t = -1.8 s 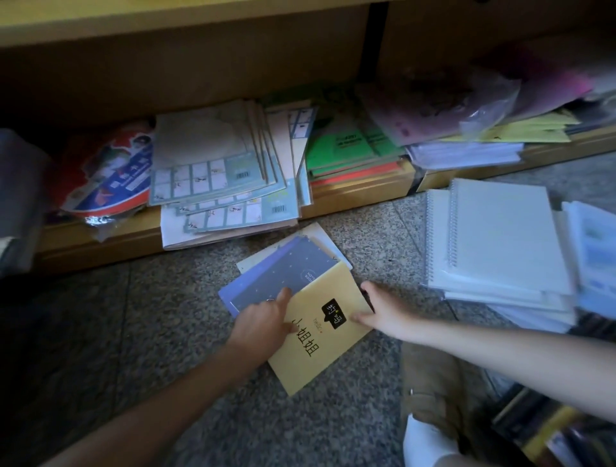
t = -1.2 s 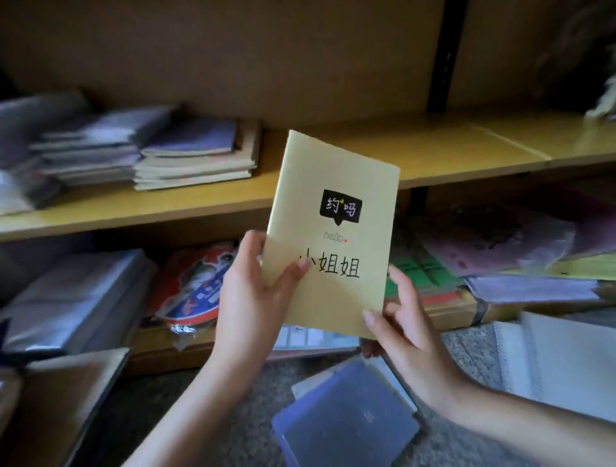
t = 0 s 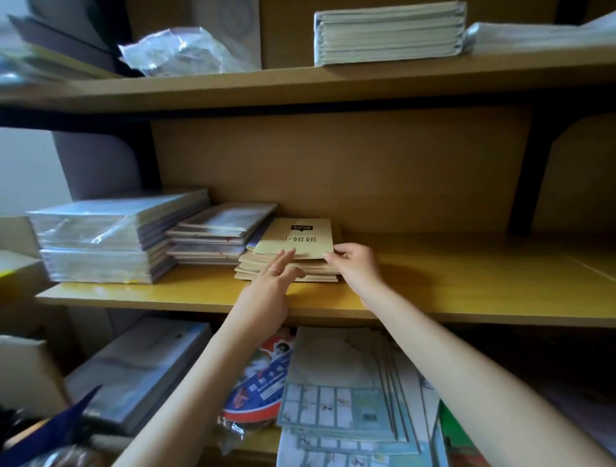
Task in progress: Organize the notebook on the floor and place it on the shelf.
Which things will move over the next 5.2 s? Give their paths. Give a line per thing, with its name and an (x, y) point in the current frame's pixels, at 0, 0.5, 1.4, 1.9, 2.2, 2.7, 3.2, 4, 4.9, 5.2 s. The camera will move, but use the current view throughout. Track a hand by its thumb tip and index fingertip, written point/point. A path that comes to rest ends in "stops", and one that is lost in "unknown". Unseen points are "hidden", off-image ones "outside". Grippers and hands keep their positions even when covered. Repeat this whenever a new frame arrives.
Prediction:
gray-blue dotted notebook: outside outside outside outside outside outside outside (377, 268) (285, 235) (284, 234)
left hand: (273, 292)/(303, 270) (275, 295)/(293, 278) (279, 292)/(296, 258) (376, 435)/(392, 430) outside outside outside (337, 272)/(334, 267) (262, 262)/(252, 244) (285, 273)/(277, 268)
right hand: (325, 252)/(333, 244) (324, 248)/(325, 243) (316, 257)/(308, 251) outside outside outside outside (422, 322)/(432, 271) (315, 249)/(319, 235) (306, 244)/(306, 241)

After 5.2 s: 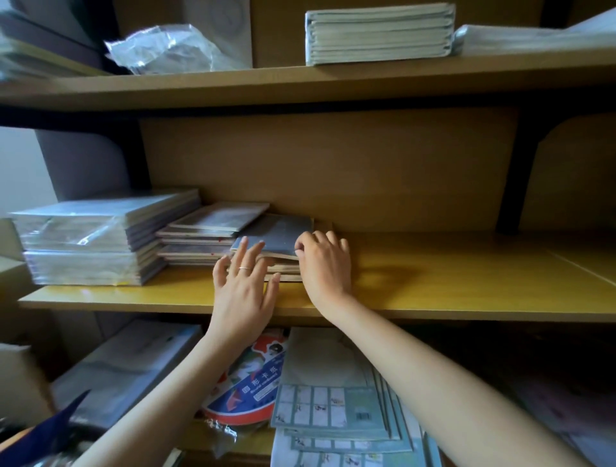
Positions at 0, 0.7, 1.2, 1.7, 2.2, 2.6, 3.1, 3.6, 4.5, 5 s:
purple notebook: outside outside outside outside outside outside outside (382, 260) (287, 235) (282, 229)
left hand: (277, 273)/(270, 267) (297, 271)/(276, 248) (289, 270)/(277, 238) (345, 343)/(357, 334) outside outside outside (334, 251)/(334, 254) (290, 276)/(297, 258) (291, 264)/(271, 237)
right hand: (298, 243)/(298, 240) (299, 253)/(293, 237) (293, 259)/(294, 236) (385, 401)/(377, 412) outside outside outside (416, 341)/(429, 287) (320, 240)/(329, 247) (320, 259)/(309, 239)

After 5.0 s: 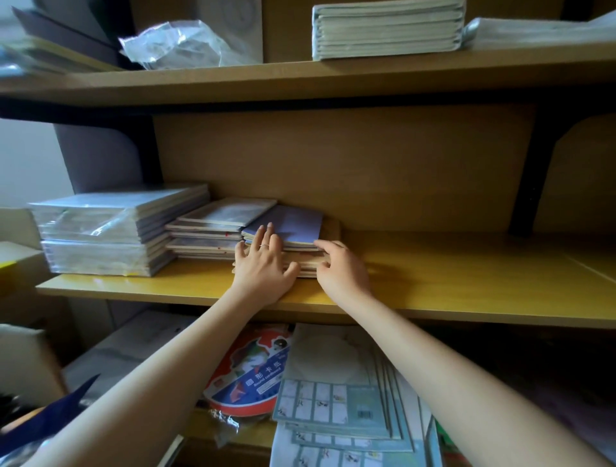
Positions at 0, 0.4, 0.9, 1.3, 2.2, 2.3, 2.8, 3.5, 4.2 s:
purple notebook: (287, 225) (287, 224) (293, 239) (293, 239) (293, 239) (293, 239) (293, 239) hidden hidden
white illustrated YOU notebook: outside outside outside outside outside outside outside (327, 245) (300, 224)
left hand: (295, 260)/(277, 233) (297, 261)/(286, 234) (399, 428)/(404, 404) outside outside outside outside (305, 250)/(302, 261) (310, 279)/(308, 240)
right hand: (324, 256)/(314, 236) (313, 262)/(319, 235) (427, 424)/(419, 411) outside outside outside outside (385, 279)/(378, 244) (328, 239)/(327, 227)

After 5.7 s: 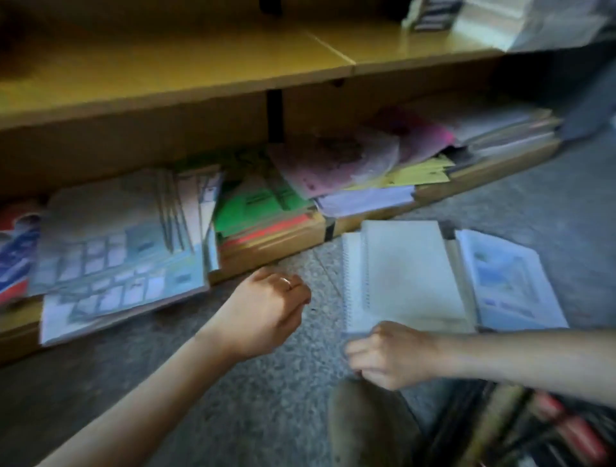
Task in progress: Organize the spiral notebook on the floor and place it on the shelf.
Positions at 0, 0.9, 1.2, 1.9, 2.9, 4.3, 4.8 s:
white spiral notebook in clear wrap: (410, 270) (405, 261) (403, 256) (288, 319) (261, 324) (225, 366) (174, 326)
white spiral notebook in clear wrap: (354, 287) (354, 287) (354, 287) (354, 287) (383, 275) (283, 353) (258, 306)
left hand: (301, 308)/(301, 307) (335, 337)/(344, 337) (327, 325)/(337, 319) (274, 346)/(273, 316) (234, 341)/(235, 316) (266, 386)/(266, 345) (201, 363)/(208, 280)
right hand: (364, 369)/(367, 373) (403, 311)/(397, 297) (407, 298)/(386, 276) (331, 357)/(312, 328) (364, 319)/(363, 298) (277, 431)/(259, 395) (319, 308)/(318, 291)

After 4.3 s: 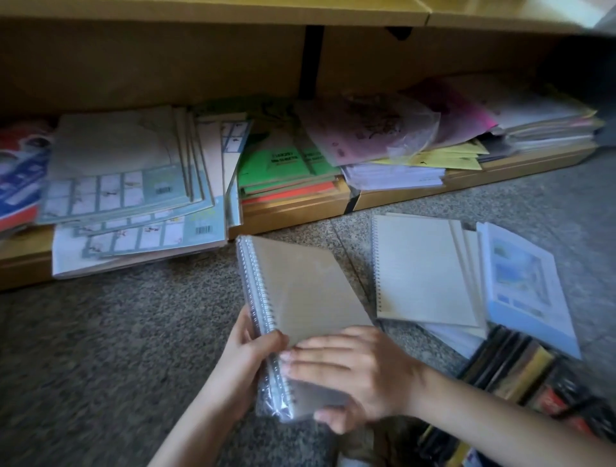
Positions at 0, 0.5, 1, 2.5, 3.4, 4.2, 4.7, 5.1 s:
white spiral notebook in clear wrap: (254, 323) (207, 274) outside outside outside outside outside outside
white spiral notebook in clear wrap: (310, 318) (295, 266) (281, 5) outside outside outside stops
left hand: (290, 347)/(289, 308) (245, 316)/(257, 231) outside outside outside outside (257, 155)/(263, 157) (372, 247)/(381, 253)
right hand: (305, 393)/(284, 356) (358, 278)/(351, 262) (375, 54)/(355, 58) (213, 65)/(177, 10) outside outside (353, 235)/(379, 200) (413, 292)/(476, 281)

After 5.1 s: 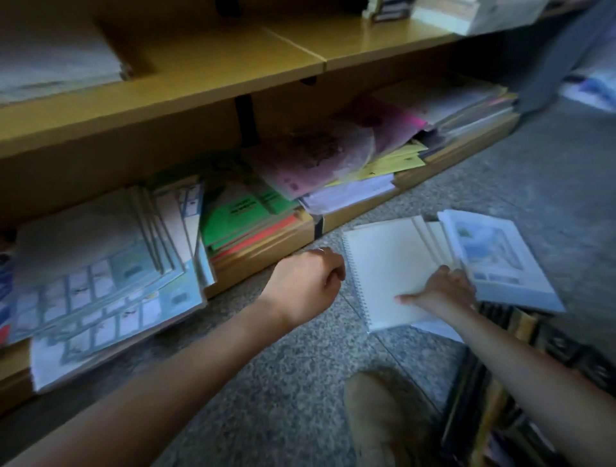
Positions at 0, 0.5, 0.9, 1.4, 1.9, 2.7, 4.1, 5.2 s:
white spiral notebook in clear wrap: (397, 272) (381, 259) (329, 251) (204, 108) outside outside (98, 53) (98, 53)
white spiral notebook in clear wrap: (429, 243) (429, 243) (429, 243) (429, 243) (429, 243) hidden (399, 268) (356, 250)
left hand: (335, 271)/(345, 274) (312, 284)/(332, 282) (309, 288)/(302, 277) (156, 171)/(148, 123) outside outside (327, 289)/(320, 289) (306, 289)/(316, 295)
right hand: (394, 296)/(447, 267) (390, 252)/(401, 249) (383, 270)/(364, 245) (318, 194)/(296, 170) (132, 140)/(96, 78) (73, 55)/(111, 29) (391, 285)/(443, 260) (379, 228)/(379, 231)

